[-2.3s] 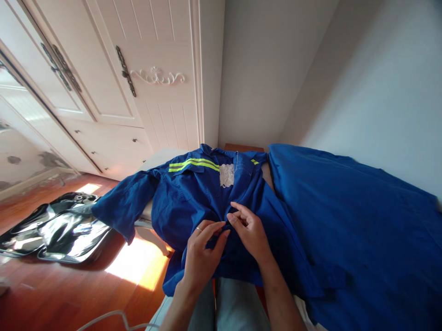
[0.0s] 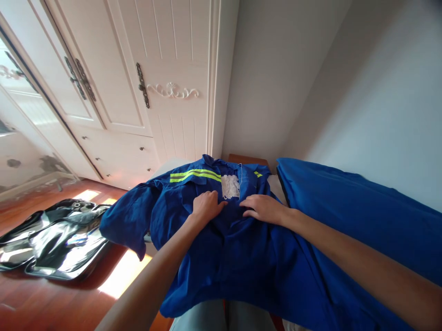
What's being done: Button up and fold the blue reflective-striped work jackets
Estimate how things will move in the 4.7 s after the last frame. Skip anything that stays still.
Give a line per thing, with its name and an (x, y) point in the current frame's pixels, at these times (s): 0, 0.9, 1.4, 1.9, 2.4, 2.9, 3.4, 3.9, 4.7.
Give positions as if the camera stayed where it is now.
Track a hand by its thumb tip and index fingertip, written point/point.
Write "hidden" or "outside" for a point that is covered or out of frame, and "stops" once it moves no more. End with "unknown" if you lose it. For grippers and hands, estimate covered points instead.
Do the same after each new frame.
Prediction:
blue work jacket with reflective stripes: (222, 232) (230, 225) stops
left hand: (226, 201)/(217, 202) (235, 192)/(234, 198) (240, 200)/(238, 200) (238, 203)/(237, 198) (237, 210)/(238, 198) (236, 207)/(235, 197) (233, 204)/(238, 202) (232, 204)/(239, 200) (238, 203)/(238, 199)
right hand: (244, 214)/(238, 209) (246, 209)/(236, 206) (243, 206)/(237, 201) (238, 208)/(234, 204) (239, 208)/(234, 205) (239, 207)/(235, 206) (238, 203)/(236, 206) (238, 200)/(237, 203) (238, 198)/(236, 202)

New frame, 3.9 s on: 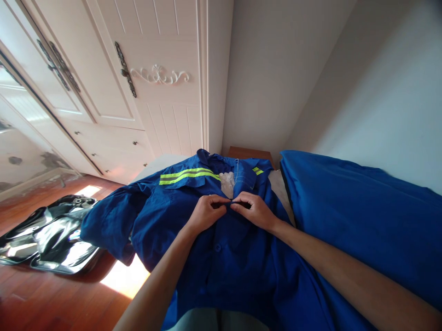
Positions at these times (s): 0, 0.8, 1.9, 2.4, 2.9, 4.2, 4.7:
left hand: (225, 208)/(233, 203) (232, 208)/(232, 202) (230, 212)/(232, 210) (233, 204)/(227, 209) (230, 206)/(230, 212) (221, 190)/(220, 194) (231, 183)/(233, 188)
right hand: (231, 205)/(231, 206) (232, 202)/(230, 206) (232, 203)/(233, 210) (240, 192)/(238, 188) (245, 186)/(246, 181) (243, 191)/(241, 189) (245, 187)/(245, 186)

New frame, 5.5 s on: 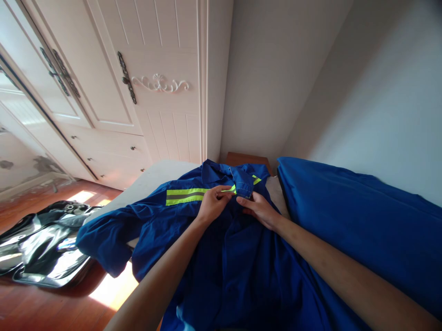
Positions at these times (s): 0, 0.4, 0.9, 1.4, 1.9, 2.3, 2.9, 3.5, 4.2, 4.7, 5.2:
left hand: (231, 195)/(233, 188) (233, 198)/(231, 185) (231, 200)/(238, 191) (235, 195)/(233, 194) (228, 207)/(238, 197) (234, 200)/(231, 197) (234, 200)/(235, 199) (240, 205)/(235, 202) (235, 201)/(229, 191) (236, 199)/(228, 187) (232, 196)/(226, 188)
right hand: (237, 198)/(236, 194) (236, 202)/(237, 195) (238, 203)/(237, 191) (245, 192)/(245, 195) (244, 193)/(242, 186) (239, 198)/(238, 191) (238, 202)/(235, 196) (236, 203)/(230, 200) (235, 200)/(231, 195) (236, 200)/(233, 198) (236, 198)/(235, 199)

